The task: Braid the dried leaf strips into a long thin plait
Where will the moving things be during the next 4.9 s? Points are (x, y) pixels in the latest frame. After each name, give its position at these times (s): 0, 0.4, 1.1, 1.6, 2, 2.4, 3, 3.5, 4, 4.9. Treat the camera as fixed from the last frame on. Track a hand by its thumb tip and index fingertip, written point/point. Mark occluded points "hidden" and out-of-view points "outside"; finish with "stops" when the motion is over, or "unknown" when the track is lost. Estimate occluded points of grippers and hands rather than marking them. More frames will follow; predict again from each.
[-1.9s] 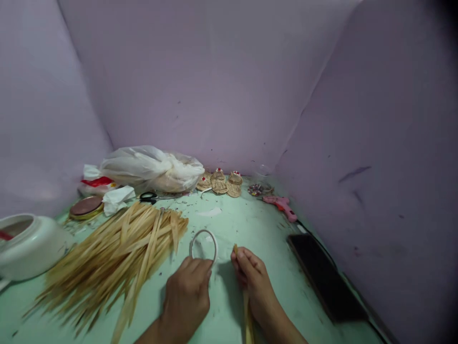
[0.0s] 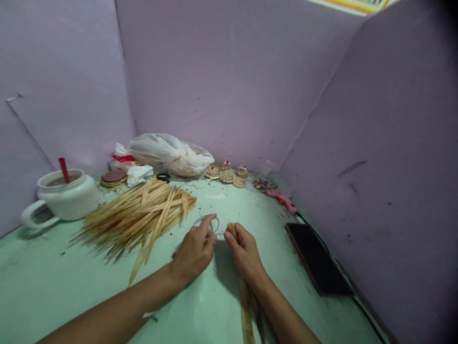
thin white tape roll: (205, 226) (204, 227) (200, 225) (207, 219) (212, 221) (217, 224) (217, 229) (201, 217) stops
small bunch of dried leaf strips: (245, 302) (248, 294) (246, 292) (245, 291) (244, 285) (247, 291) (255, 214) (272, 204) (279, 215) (274, 207)
left hand: (213, 236)/(217, 219) (217, 238)/(218, 240) (213, 237)/(211, 240) (218, 233)/(214, 226) (220, 232)/(211, 226) (223, 237)/(214, 233) (220, 225)/(208, 227) (207, 210)/(196, 211) stops
right hand: (226, 233)/(231, 241) (227, 231)/(234, 238) (229, 224)/(223, 235) (225, 229)/(223, 241) (223, 235)/(213, 246) (219, 239)/(211, 249) (225, 223)/(225, 224) (241, 222)/(239, 221) (242, 228)/(245, 228) (237, 225)/(241, 236)

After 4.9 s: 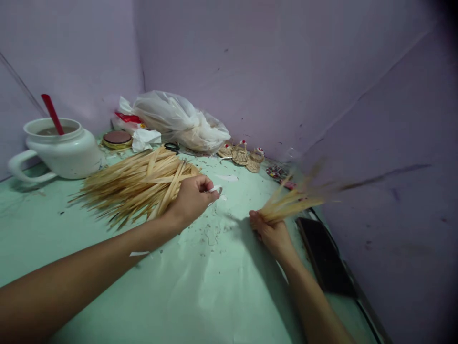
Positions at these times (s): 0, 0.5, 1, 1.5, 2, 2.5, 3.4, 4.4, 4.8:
thin white tape roll: (212, 196) (229, 206) (233, 206) (229, 207) (221, 208) (234, 218) (242, 225) (242, 221) (237, 219)
small bunch of dried leaf strips: (301, 200) (290, 214) (303, 227) (301, 238) (250, 261) (254, 278) (275, 303) (272, 294) (265, 288)
left hand: (222, 194)/(210, 193) (245, 219)/(230, 209) (245, 216)/(223, 216) (242, 207)/(214, 202) (228, 211)/(211, 203) (230, 229)/(227, 229) (252, 225)/(228, 211) (247, 232)/(230, 214) (239, 227)/(231, 220)
right hand: (251, 212)/(253, 224) (257, 200)/(246, 208) (254, 209)/(239, 209) (247, 221)/(241, 206) (250, 213)/(246, 218) (238, 223)/(223, 234) (247, 233)/(238, 247) (245, 230)/(232, 243) (239, 226)/(229, 242)

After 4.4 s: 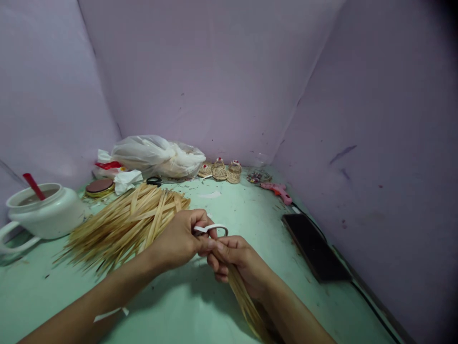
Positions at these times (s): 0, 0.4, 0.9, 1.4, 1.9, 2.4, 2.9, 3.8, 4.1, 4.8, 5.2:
thin white tape roll: (213, 236) (210, 235) (206, 229) (208, 231) (212, 236) hidden hidden hidden hidden hidden (205, 223)
small bunch of dried leaf strips: (243, 296) (241, 293) (244, 280) (244, 290) (245, 290) (241, 290) (245, 293) (221, 233) (274, 297) (237, 285) (243, 297)
left hand: (218, 245)/(201, 233) (214, 242)/(205, 238) (215, 222)/(212, 230) (213, 235)/(216, 232) (214, 239)/(217, 242) (209, 234)/(196, 248) (211, 238)/(202, 254) (219, 234)/(218, 247) (217, 235)/(219, 246) (217, 238)/(218, 250) (201, 250)/(214, 260)
right hand: (214, 244)/(207, 259) (211, 241)/(208, 259) (234, 218)/(228, 227) (226, 224)/(220, 231) (225, 225)/(218, 233) (229, 223)/(222, 233) (229, 221)/(223, 233) (219, 235)/(208, 239) (220, 233)/(210, 241) (223, 234)/(226, 241) (213, 259)/(216, 262)

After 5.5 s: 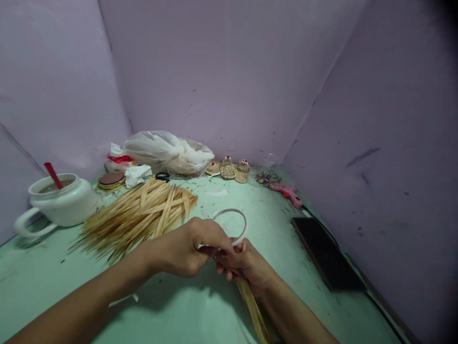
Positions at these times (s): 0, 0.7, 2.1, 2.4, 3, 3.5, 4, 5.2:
thin white tape roll: (229, 227) (232, 223) (214, 264) (211, 266) (235, 260) (257, 254) (232, 239) (217, 242)
small bunch of dried leaf strips: (250, 303) (254, 249) (285, 290) (252, 301) (259, 289) (265, 321) (287, 275) (257, 297)
left hand: (208, 252)/(234, 263) (228, 232)/(228, 225) (235, 240)/(231, 248) (231, 241)/(223, 250) (219, 240)/(225, 245) (236, 264)/(250, 263) (238, 233)/(234, 226) (234, 233)/(228, 237)
right hand: (213, 260)/(213, 263) (240, 236)/(240, 228) (234, 235)/(233, 235) (230, 232)/(231, 238) (224, 249)/(225, 255) (235, 238)/(233, 237) (239, 237)/(235, 228) (236, 232)/(237, 240)

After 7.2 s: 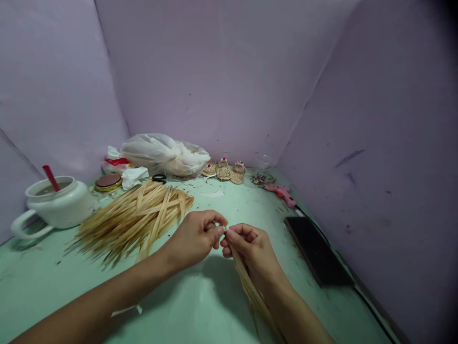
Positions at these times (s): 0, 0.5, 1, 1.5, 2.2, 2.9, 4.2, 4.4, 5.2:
thin white tape roll: (217, 229) (213, 231) hidden hidden hidden hidden (121, 185) stops
small bunch of dried leaf strips: (250, 290) (246, 288) (244, 285) (240, 282) (240, 290) (240, 286) (230, 287) (222, 283) (205, 246)
left hand: (225, 230)/(228, 233) (225, 236)/(221, 238) (223, 233)/(225, 235) (218, 239)/(222, 243) (222, 241)/(221, 245) (141, 167)/(144, 162) (211, 230)/(209, 237) (203, 221)/(200, 231) (188, 211)/(187, 213)
right hand: (224, 232)/(227, 238) (220, 236)/(222, 243) (223, 230)/(224, 236) (218, 236)/(221, 243) (225, 240)/(226, 250) (224, 226)/(223, 233) (210, 240)/(205, 249) (205, 246)/(200, 254) (229, 289)/(226, 284)

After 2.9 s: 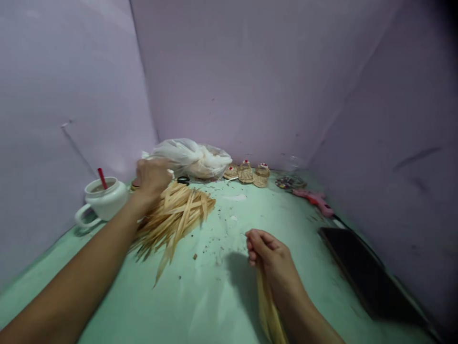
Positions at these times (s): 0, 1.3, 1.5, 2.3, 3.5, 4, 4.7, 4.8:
small bunch of dried leaf strips: (266, 298) (254, 298) (246, 291) (227, 250) (163, 230) (204, 252) (250, 277) (246, 276)
left hand: (167, 169)/(170, 165) (233, 233)/(231, 241) (225, 223)/(221, 233) (209, 212)/(209, 215) (172, 164)/(179, 166) unknown
right hand: (247, 231)/(246, 238) (232, 244)/(227, 252) (227, 249)/(222, 257) (253, 299)/(249, 293) (176, 281)/(166, 260) (230, 227)/(223, 233) (247, 233)/(245, 240) (258, 222)/(248, 231)

